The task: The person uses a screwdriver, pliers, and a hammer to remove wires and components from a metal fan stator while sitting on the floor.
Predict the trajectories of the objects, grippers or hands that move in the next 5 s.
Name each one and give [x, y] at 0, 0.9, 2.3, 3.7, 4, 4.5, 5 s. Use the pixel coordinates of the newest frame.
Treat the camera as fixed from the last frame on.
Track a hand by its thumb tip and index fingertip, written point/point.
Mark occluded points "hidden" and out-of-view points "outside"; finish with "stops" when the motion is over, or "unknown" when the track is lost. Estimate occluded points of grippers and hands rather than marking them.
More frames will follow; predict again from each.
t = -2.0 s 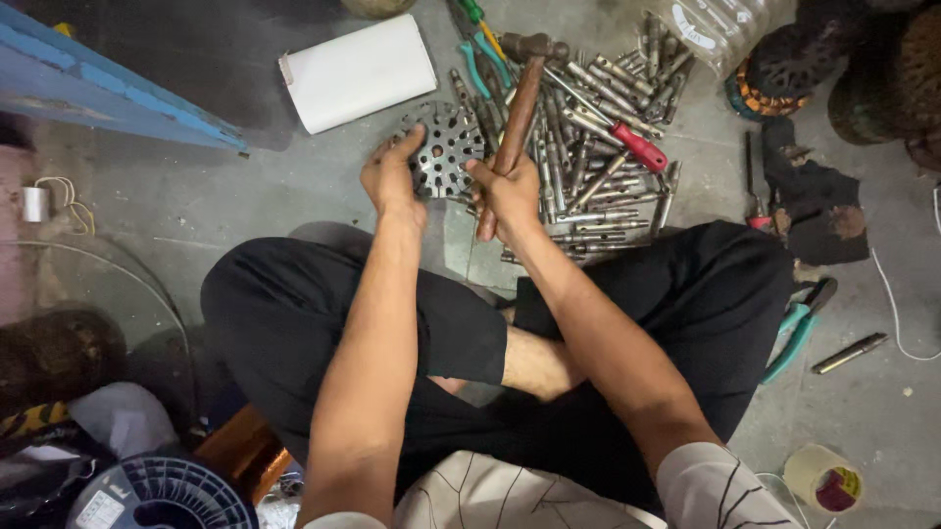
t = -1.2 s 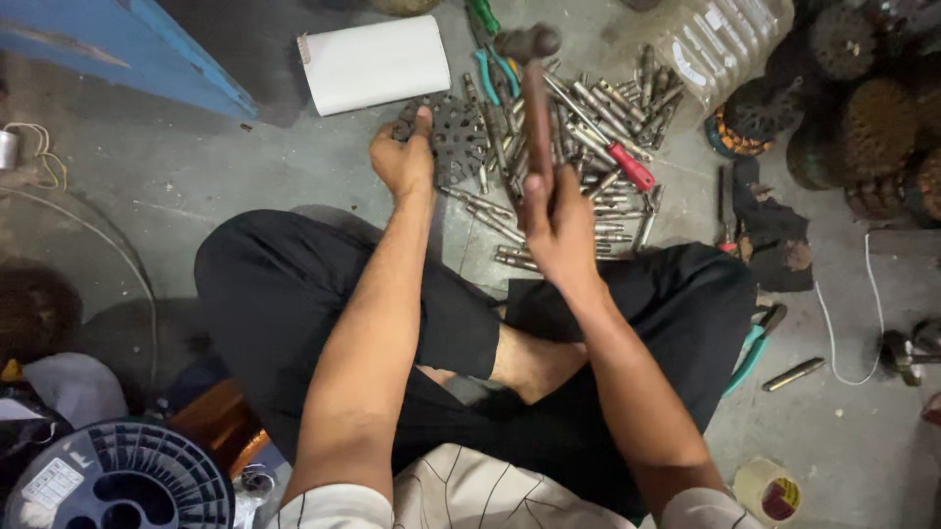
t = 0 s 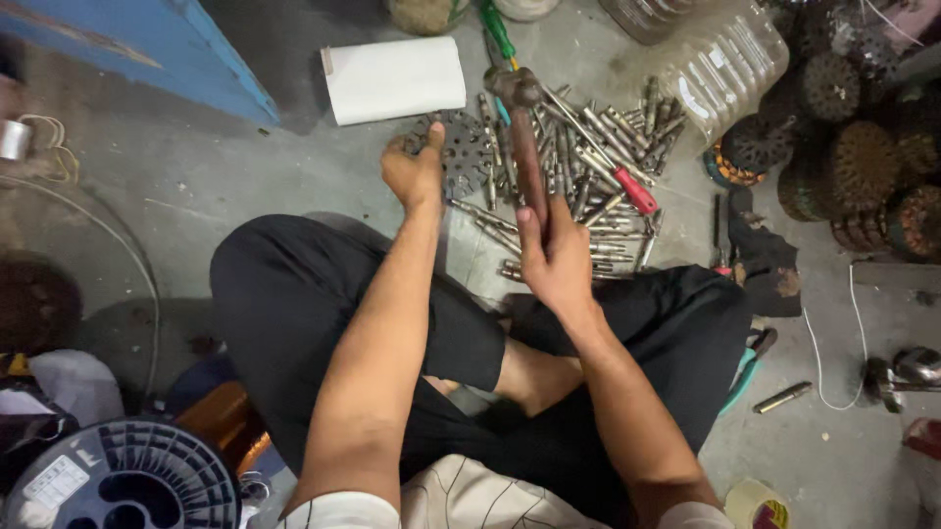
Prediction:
wooden-handled hammer: [529, 165] [530, 155] [564, 170] [533, 153] [536, 180] [513, 180] [513, 171]
left hand: [438, 125]/[422, 151] [447, 136]/[435, 137] [452, 137]/[433, 136] stops
right hand: [522, 212]/[540, 227] [481, 182]/[507, 184] [544, 211]/[552, 212] [517, 189]/[524, 199] [520, 212]/[539, 210] [519, 212]/[533, 206] [508, 221]/[527, 227]

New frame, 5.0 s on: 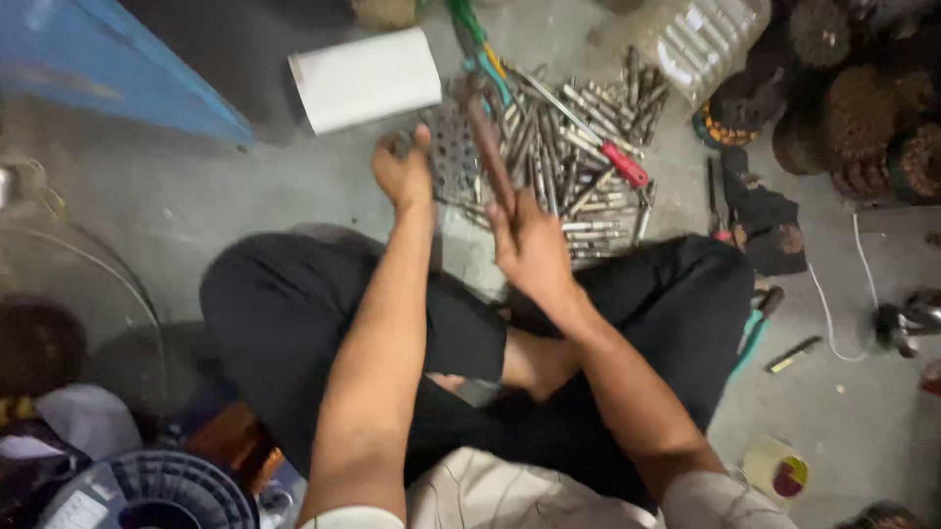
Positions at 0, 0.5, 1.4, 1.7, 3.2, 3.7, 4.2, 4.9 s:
wooden-handled hammer: [493, 162] [508, 154] [499, 164] [493, 171] [586, 133] [616, 150] [535, 103] [505, 146]
round slotted metal stator: [441, 151] [451, 167] [445, 165] [443, 160] [457, 165] [411, 213] [446, 129] [448, 150]
left hand: [425, 134]/[409, 141] [428, 143]/[424, 153] [421, 137]/[412, 135] [424, 136]/[414, 136] [421, 126]/[433, 120] [355, 171]/[425, 161] [430, 102]/[424, 93] [433, 130]/[425, 129]
right hand: [493, 213]/[513, 217] [484, 177]/[492, 173] [484, 193]/[491, 194] [491, 207]/[505, 207] [523, 192]/[551, 196] [531, 259]/[561, 243] [485, 144]/[509, 136] [479, 179]/[490, 182]

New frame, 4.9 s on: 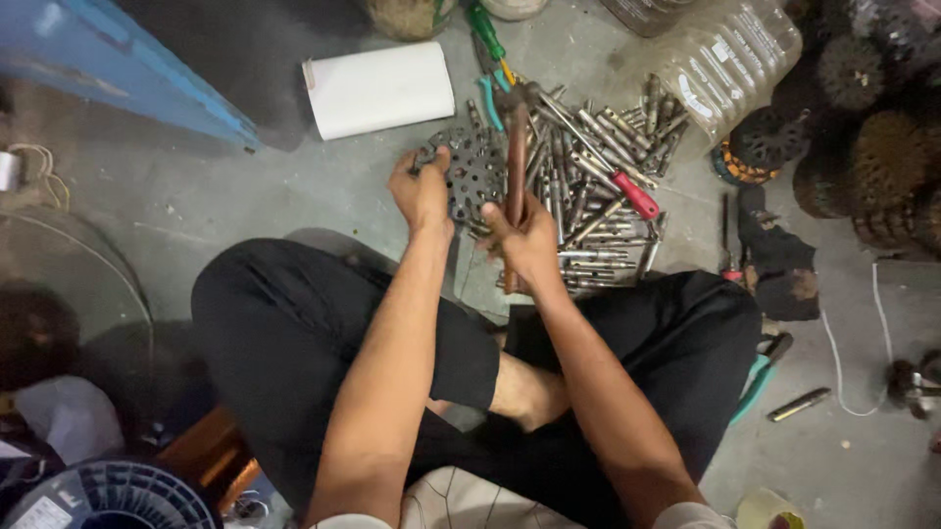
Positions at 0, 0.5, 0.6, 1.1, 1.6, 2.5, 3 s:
wooden-handled hammer: [516, 176] [515, 195] [489, 194] [550, 170] [529, 158] [511, 187] [503, 187]
right hand: [487, 208]/[499, 210] [512, 227]/[513, 221] [502, 220]/[508, 222] [535, 218]/[534, 222] [504, 192]/[521, 205] [489, 201]/[491, 199] [503, 217]/[513, 218]

